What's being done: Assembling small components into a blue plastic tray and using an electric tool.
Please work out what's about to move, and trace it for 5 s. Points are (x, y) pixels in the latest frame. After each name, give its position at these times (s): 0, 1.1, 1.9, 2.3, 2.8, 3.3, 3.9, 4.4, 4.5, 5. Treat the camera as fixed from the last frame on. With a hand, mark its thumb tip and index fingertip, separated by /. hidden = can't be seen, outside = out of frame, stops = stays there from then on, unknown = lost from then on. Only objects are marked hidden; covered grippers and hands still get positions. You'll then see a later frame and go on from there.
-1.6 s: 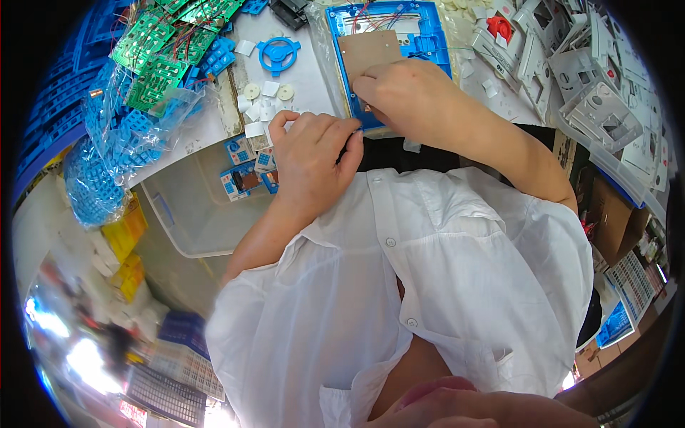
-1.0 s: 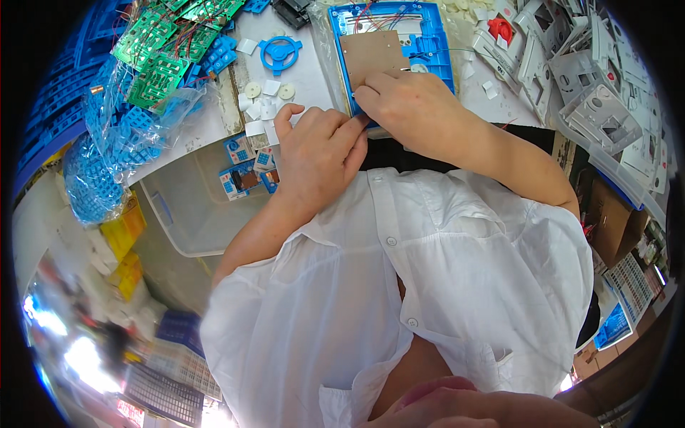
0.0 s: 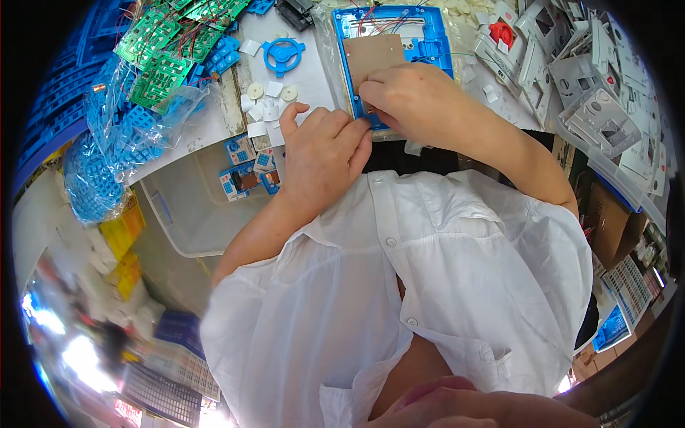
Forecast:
small white paper piece: hidden (369, 100) (370, 98) (372, 83) (386, 113) (397, 139) (493, 131) (511, 170) (513, 176) hidden
left hand: (362, 133)/(365, 128) (364, 134)/(369, 119) (366, 143)/(373, 115) (370, 151)/(375, 110) (356, 152)/(376, 111) (349, 142)/(369, 113) (346, 138)/(365, 105) outside outside (209, 12)/outside
right hand: (380, 111)/(378, 103) (383, 103)/(375, 92) (374, 91)/(373, 84) (380, 78)/(379, 71) (417, 115)/(416, 105) (408, 140)/(391, 121) (495, 121)/(493, 119) (506, 177)/(499, 169) (509, 180)/(502, 165) (515, 93)/(515, 74)

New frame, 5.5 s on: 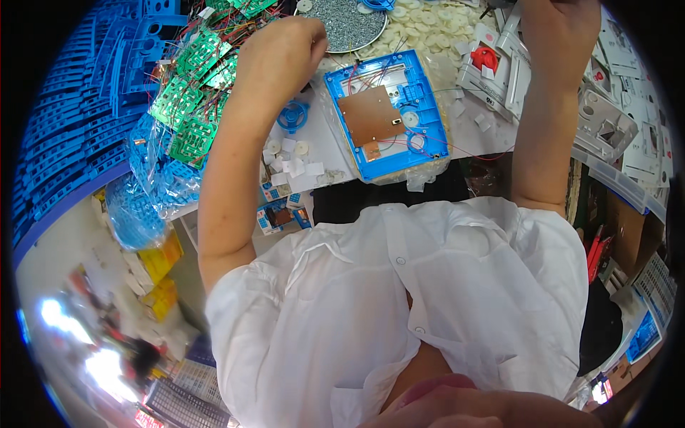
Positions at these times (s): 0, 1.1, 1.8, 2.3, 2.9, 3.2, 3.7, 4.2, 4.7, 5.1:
left hand: (320, 40)/(313, 38) (376, 73)/(373, 71) (334, 99)/(326, 92) (358, 105)/(363, 89) (360, 103)/(363, 87) (370, 95)/(365, 87) (356, 99)/(352, 93) (354, 103)/(352, 95) (359, 85)/(353, 78) (366, 78)/(359, 75)

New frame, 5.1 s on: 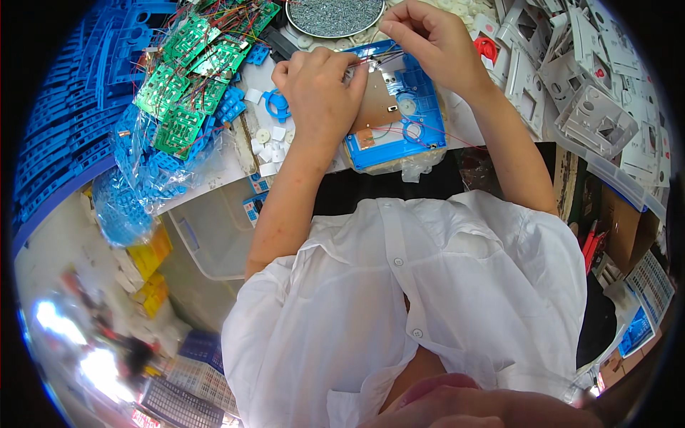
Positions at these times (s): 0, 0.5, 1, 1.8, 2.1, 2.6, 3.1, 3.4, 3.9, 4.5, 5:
left hand: (360, 65)/(352, 61) (326, 65)/(309, 45) (370, 136)/(376, 108) (370, 134)/(372, 104) (367, 133)/(371, 101) (361, 135)/(374, 78) (359, 132)/(352, 85) (364, 137)/(371, 117) (372, 128)/(372, 107) (350, 70)/(347, 65) (359, 107)/(369, 100)
right hand: (387, 25)/(390, 31) (386, 52)/(382, 41) (374, 83)/(374, 73) (380, 103)/(378, 93) (383, 116)/(380, 106) (402, 103)/(389, 88) (370, 84)/(367, 72) (381, 44)/(383, 42) (407, 54)/(402, 47) (391, 89)/(387, 82) (393, 66)/(392, 58)

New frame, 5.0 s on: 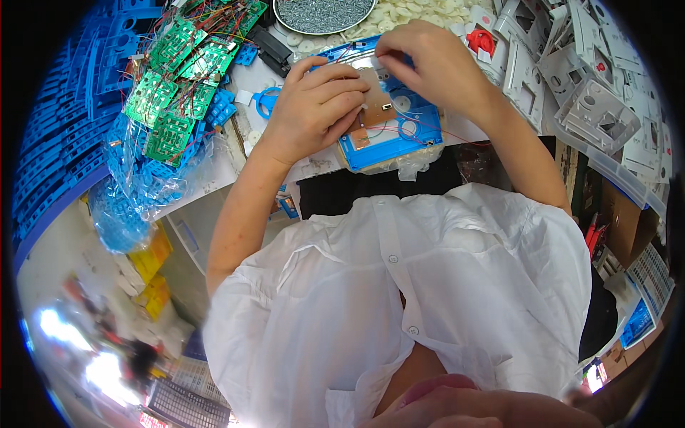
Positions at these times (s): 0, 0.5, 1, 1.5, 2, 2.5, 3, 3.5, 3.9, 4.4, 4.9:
left hand: (353, 105)/(362, 98) (356, 103)/(358, 95) (366, 92)/(368, 83) (372, 78)/(372, 70) (368, 68)/(367, 63) (363, 72)/(366, 66) (369, 67)/(372, 63) (368, 66)/(371, 63) (367, 67)/(370, 64) (369, 63)/(370, 59) (368, 60)/(368, 55)
right hand: (386, 62)/(385, 53) (391, 75)/(391, 68) (390, 75)/(388, 67) (391, 77)/(391, 68) (390, 74)/(391, 68) (391, 77)/(393, 71) (402, 97)/(391, 84) (407, 98)/(390, 84) (402, 104)/(392, 93) (400, 96)/(389, 81) (401, 102)/(385, 85)

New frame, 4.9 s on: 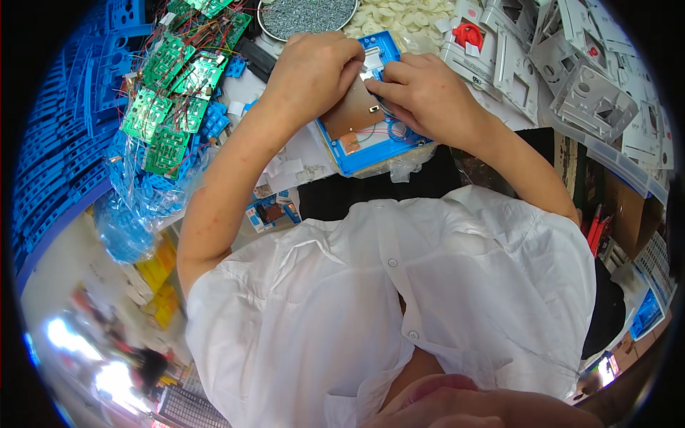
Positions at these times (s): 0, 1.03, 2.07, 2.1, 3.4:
blue plastic tray with brown circuit board and wires: (367, 104) (365, 103) (340, 81) (340, 80) (370, 104)
left hand: (354, 64)/(353, 59) (355, 74)/(347, 64) (332, 53)/(322, 48) (332, 53)/(324, 47) (354, 70)/(353, 64)
right hand: (390, 103)/(373, 88) (424, 105)/(412, 89) (432, 113)/(429, 110) (426, 112)/(423, 109) (399, 89)/(392, 76)

